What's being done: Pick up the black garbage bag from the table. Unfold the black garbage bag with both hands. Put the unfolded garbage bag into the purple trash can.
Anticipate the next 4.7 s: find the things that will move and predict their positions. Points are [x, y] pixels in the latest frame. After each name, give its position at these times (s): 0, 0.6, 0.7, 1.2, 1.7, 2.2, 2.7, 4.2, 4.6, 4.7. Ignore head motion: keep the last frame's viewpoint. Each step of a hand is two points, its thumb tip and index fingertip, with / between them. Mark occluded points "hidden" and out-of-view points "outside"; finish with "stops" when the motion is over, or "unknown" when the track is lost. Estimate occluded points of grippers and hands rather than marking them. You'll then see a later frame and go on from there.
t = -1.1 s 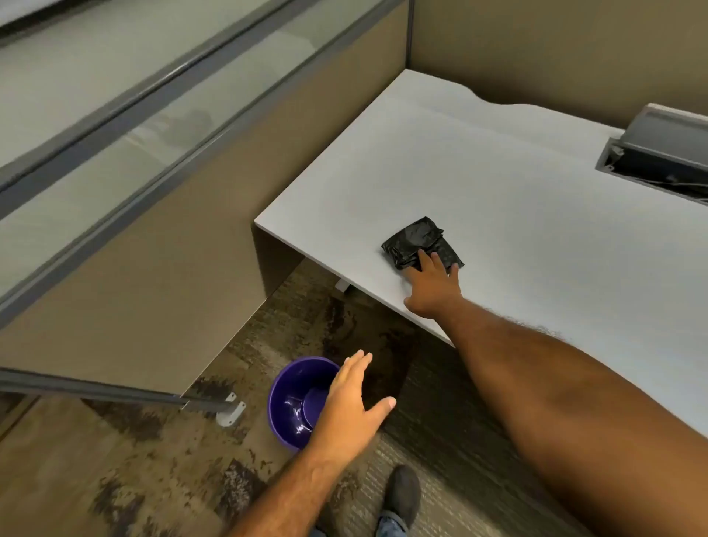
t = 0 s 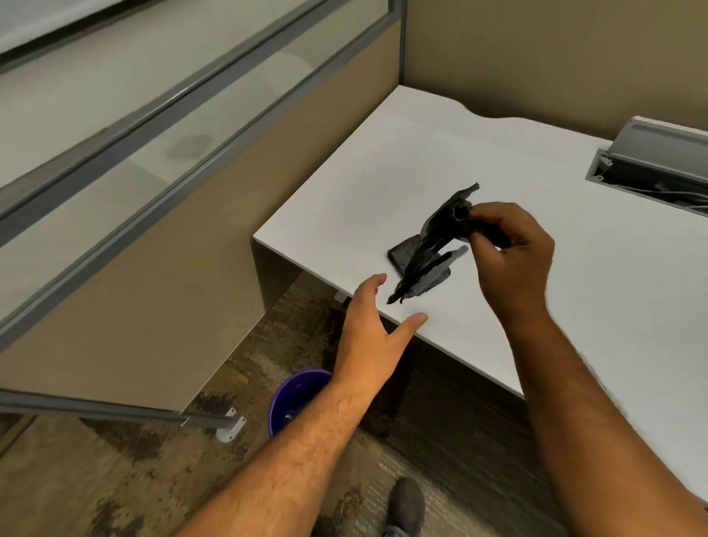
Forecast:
black garbage bag: [437, 244] [364, 359] [337, 382] [278, 493] outside outside [288, 531] [319, 397] [314, 408] [312, 411]
left hand: [423, 315]/[384, 271] [348, 345]/[343, 346] [321, 367]/[317, 366] [253, 492]/[256, 469] [266, 499]/[278, 501] outside [225, 527]/[257, 501] [300, 397]/[298, 376] [281, 419]/[280, 388] [273, 424]/[275, 392]
right hand: [475, 233]/[466, 219] [415, 335]/[424, 311] [358, 386]/[377, 360] [307, 536]/outside outside outside outside/[341, 526] [333, 407]/[352, 385] [333, 444]/[351, 418] [332, 454]/[359, 427]

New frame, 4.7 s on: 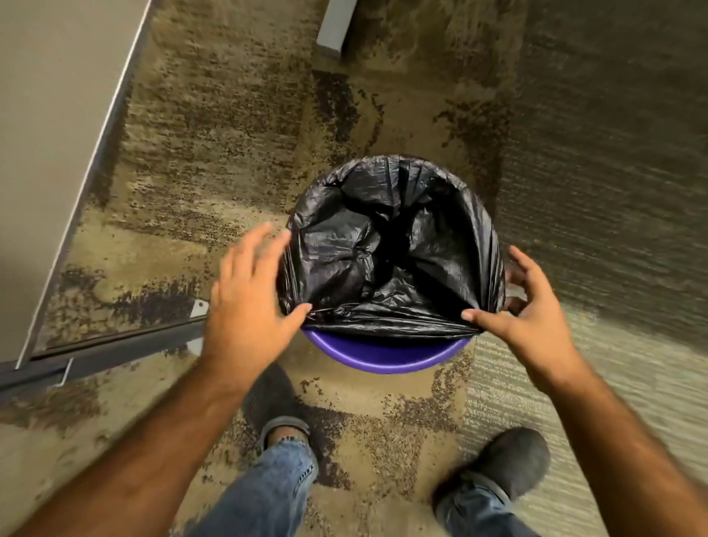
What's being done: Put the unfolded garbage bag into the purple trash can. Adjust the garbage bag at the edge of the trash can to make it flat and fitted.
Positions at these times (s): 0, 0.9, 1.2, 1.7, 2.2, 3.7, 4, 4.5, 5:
black garbage bag: [392, 249] [370, 264] [370, 252] [373, 250] [373, 256] [376, 251] [363, 253] [375, 241] [598, 168]
purple trash can: [392, 271] [392, 271] [392, 271] [392, 271] [392, 271] [377, 253] [365, 255] [369, 245] [562, 171]
left hand: [307, 304]/[287, 231] [364, 371]/[372, 372] [367, 359]/[371, 369] [328, 360]/[328, 350] [266, 284]/[263, 278] [305, 311]/[282, 284] [297, 310]/[279, 283] [318, 297]/[290, 272] [495, 230]/[475, 201]
right hand: [463, 320]/[502, 252] [465, 330]/[475, 318] [453, 324]/[462, 312] [453, 328]/[450, 314] [482, 251]/[477, 251] [343, 250]/[349, 239] [378, 234]/[369, 217] [467, 283]/[477, 269] [689, 246]/[697, 232]

